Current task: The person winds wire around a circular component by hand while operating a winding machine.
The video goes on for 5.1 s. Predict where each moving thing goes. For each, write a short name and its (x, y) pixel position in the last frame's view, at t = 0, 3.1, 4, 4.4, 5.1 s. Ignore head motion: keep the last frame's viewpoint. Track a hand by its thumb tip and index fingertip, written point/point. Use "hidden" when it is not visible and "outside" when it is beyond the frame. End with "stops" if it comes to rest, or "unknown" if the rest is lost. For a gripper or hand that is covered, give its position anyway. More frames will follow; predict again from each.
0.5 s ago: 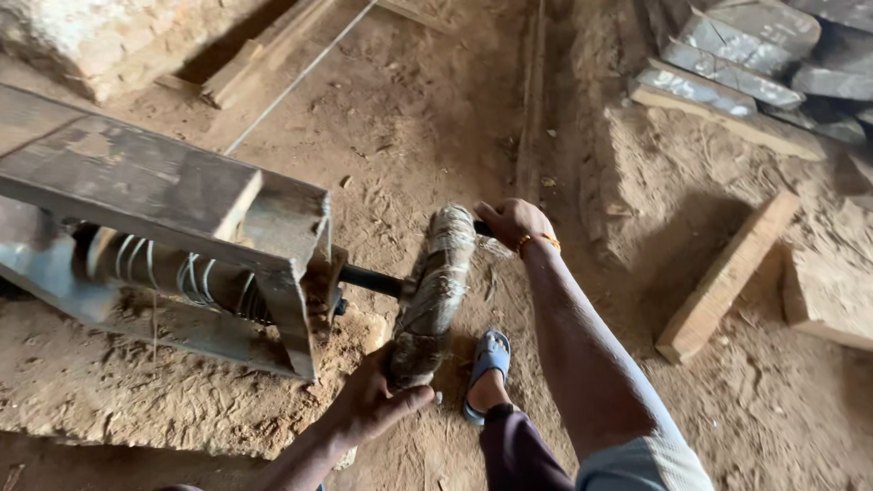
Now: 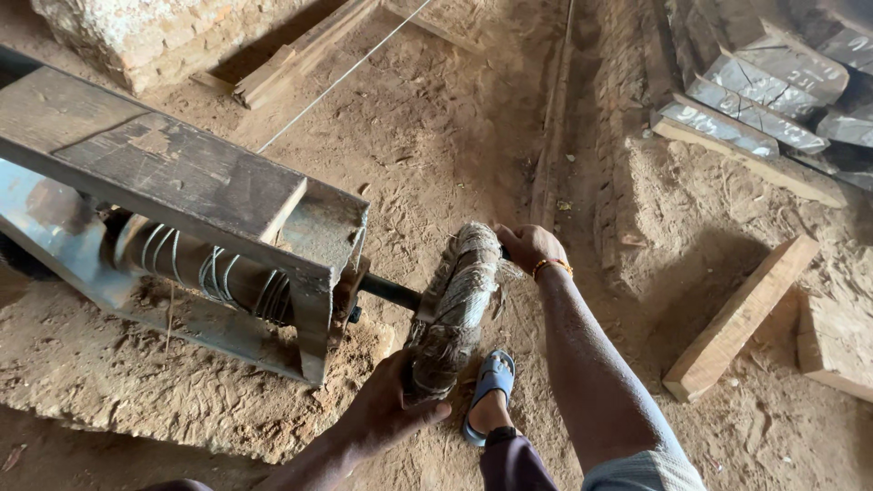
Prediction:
cloth-wrapped handwheel with crank handle: (452, 311) (374, 364) (421, 300) (459, 324) (461, 328)
left hand: (447, 405)/(437, 358) (390, 405)/(384, 363) (418, 413)/(411, 378) (448, 419)/(443, 390) (453, 408)/(452, 380)
right hand: (498, 228)/(510, 246) (449, 275)/(460, 265) (451, 287)/(466, 289) (485, 320)/(485, 308) (482, 344)/(484, 326)

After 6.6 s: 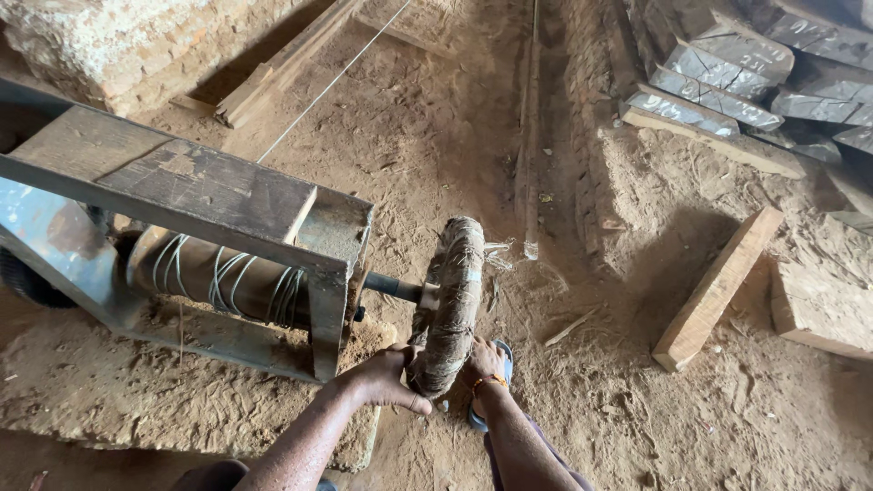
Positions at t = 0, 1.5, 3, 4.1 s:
left hand: (426, 418)/(440, 372) (452, 373)/(455, 341) (442, 398)/(436, 364) (428, 378)/(428, 371)
right hand: (460, 353)/(465, 336) (411, 258)/(436, 230) (438, 236)/(423, 230) (434, 246)/(456, 210)

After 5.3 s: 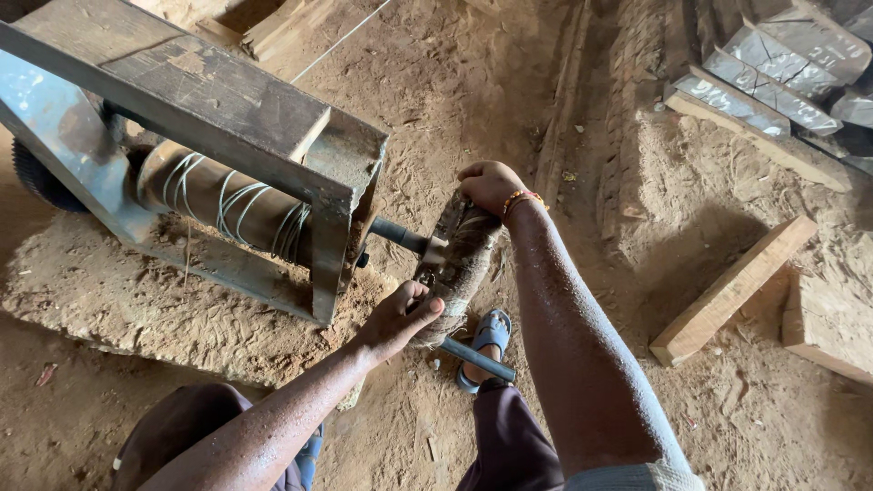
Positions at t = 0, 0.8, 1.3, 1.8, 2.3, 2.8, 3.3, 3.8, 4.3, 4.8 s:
left hand: (438, 303)/(429, 306) (437, 322)/(430, 334) (445, 323)/(446, 312) (442, 329)/(453, 308) (446, 326)/(452, 311) (448, 306)/(448, 304) (426, 358)/(421, 328) (444, 350)/(431, 333) (426, 331)/(437, 309) (435, 334)/(435, 324)
right hand: (465, 189)/(459, 179) (466, 182)/(459, 178) (469, 187)/(459, 186) (488, 160)/(492, 162) (457, 224)/(469, 185) (457, 207)/(462, 188) (463, 198)/(462, 185) (465, 187)/(455, 183) (477, 200)/(462, 184) (487, 243)/(510, 209)

